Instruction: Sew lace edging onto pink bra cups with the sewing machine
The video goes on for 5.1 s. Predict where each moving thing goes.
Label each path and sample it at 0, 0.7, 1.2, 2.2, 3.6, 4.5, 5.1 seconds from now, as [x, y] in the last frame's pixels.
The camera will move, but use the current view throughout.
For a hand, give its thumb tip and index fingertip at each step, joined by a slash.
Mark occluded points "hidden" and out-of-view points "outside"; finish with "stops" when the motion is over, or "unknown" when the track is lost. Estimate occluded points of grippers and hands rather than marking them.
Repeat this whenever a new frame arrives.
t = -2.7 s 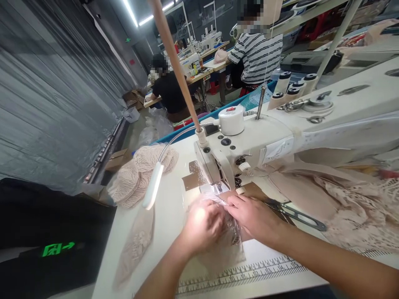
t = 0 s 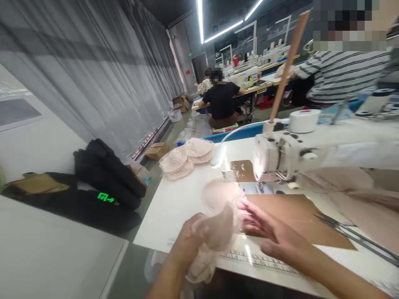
pink lace-covered bra cup: [220, 194] [225, 196] [187, 201] stops
pink lace-covered bra cup: [214, 238] [286, 254] [280, 250] [269, 243] [260, 256] [263, 248] [268, 276]
left hand: [207, 225]/[208, 225] [260, 218]/[258, 214] [223, 249]/[221, 210] outside/[298, 273] [235, 223]/[239, 241] [259, 272]/[256, 283] [262, 264]/[255, 256]
right hand: [262, 237]/[241, 203] [303, 241]/[287, 230] unknown

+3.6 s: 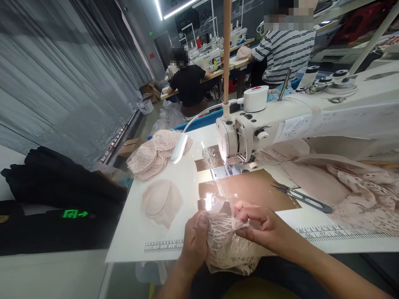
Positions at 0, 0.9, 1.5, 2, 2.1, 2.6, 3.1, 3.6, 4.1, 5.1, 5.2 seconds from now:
pink lace-covered bra cup: [229, 240] [231, 232] [235, 258] [235, 250] [235, 250] [238, 251] [240, 241] [198, 208] [214, 186] [211, 179] [212, 179]
left hand: [205, 215]/[210, 231] [228, 257]/[227, 268] [230, 250]/[224, 241] [227, 239]/[225, 230] [228, 233]/[226, 229] [229, 226]/[226, 229] [232, 220]/[228, 228] [183, 183]/[182, 190] [236, 186]/[236, 193] [229, 181]/[230, 181] [230, 181]/[231, 180]
right hand: [235, 229]/[241, 233] [256, 202]/[259, 210] [231, 237]/[236, 240] [229, 223]/[241, 235] [228, 222]/[240, 234] [229, 218]/[232, 226] [236, 213]/[241, 222] [252, 190]/[250, 197] [247, 180]/[241, 188] [251, 184]/[234, 180] [250, 184]/[234, 180]

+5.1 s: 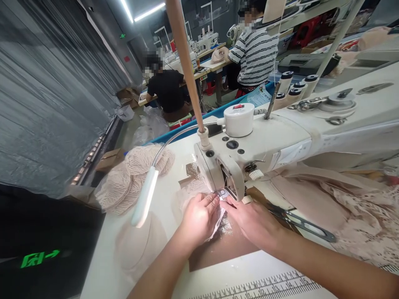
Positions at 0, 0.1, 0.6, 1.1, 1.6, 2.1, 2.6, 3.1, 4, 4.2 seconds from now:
pink lace-covered bra cup: [198, 207] [199, 207] [201, 207] [226, 274] [229, 255] [222, 241] [212, 230] [206, 230] [203, 227] [204, 226]
left hand: [219, 209]/[221, 206] [220, 209]/[221, 204] [211, 205]/[214, 192] [215, 259]/[231, 247] [224, 230]/[226, 212] [217, 222]/[224, 202] [213, 227]/[223, 220] [216, 231]/[219, 233] [225, 238]/[234, 228] [225, 239]/[236, 229]

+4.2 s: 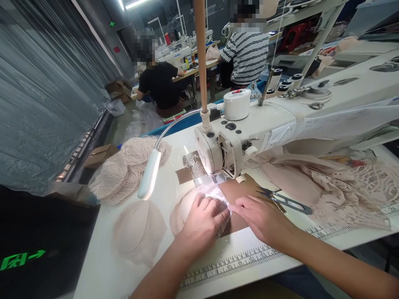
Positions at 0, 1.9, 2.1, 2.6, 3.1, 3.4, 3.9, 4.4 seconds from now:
pink lace-covered bra cup: [201, 209] [187, 186] [186, 186] [200, 203] [204, 211] [205, 211] [203, 201] [197, 192]
left hand: [221, 218]/[230, 209] [207, 191]/[217, 185] [206, 190]/[216, 184] [205, 193]/[204, 191] [217, 202]/[221, 193] [218, 203]/[220, 189] [213, 198]/[219, 187] [214, 195]/[219, 186]

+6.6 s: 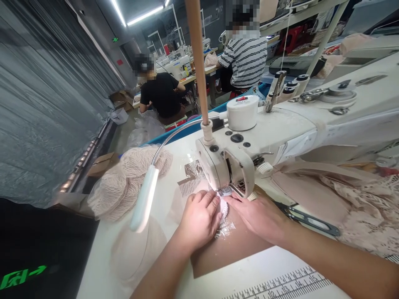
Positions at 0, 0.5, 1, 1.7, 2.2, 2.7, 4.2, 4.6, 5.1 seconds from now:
pink lace-covered bra cup: [137, 250] [137, 250] [137, 250] [137, 250] [137, 250] [143, 273] [235, 258] [229, 247] [222, 238]
pink lace-covered bra cup: [199, 204] [198, 206] [195, 203] [186, 194] [171, 196] stops
left hand: [221, 213]/[222, 199] [226, 222]/[229, 217] [224, 219]/[228, 211] [207, 199]/[211, 191] [191, 195]/[188, 185] [119, 266]/[121, 269] [230, 225]/[230, 210] [229, 222]/[223, 198] [222, 217]/[221, 197]
right hand: [242, 204]/[225, 198] [239, 208]/[226, 208] [242, 212]/[231, 215] [238, 206]/[222, 203] unknown

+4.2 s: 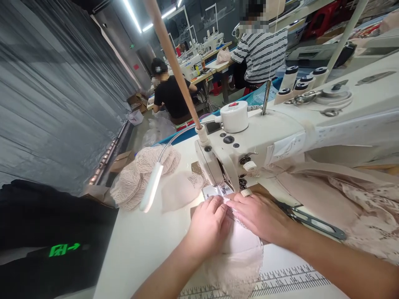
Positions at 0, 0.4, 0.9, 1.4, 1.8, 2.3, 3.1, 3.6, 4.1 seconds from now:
pink lace-covered bra cup: [233, 249] [228, 240] [221, 231] [215, 227] [212, 223] [208, 219] [209, 217] [208, 211] [207, 205]
left hand: [229, 219]/[231, 206] [229, 217]/[225, 195] [222, 212]/[224, 194] [226, 217]/[229, 206] [216, 211]/[222, 204] [217, 212]/[229, 203] [216, 210]/[228, 200] [216, 207]/[228, 198] [215, 206]/[220, 198]
right hand: [237, 208]/[228, 206] [239, 204]/[232, 205] [240, 201]/[239, 209] [243, 204]/[236, 210] [239, 204]/[234, 211] [240, 197]/[229, 198] stops

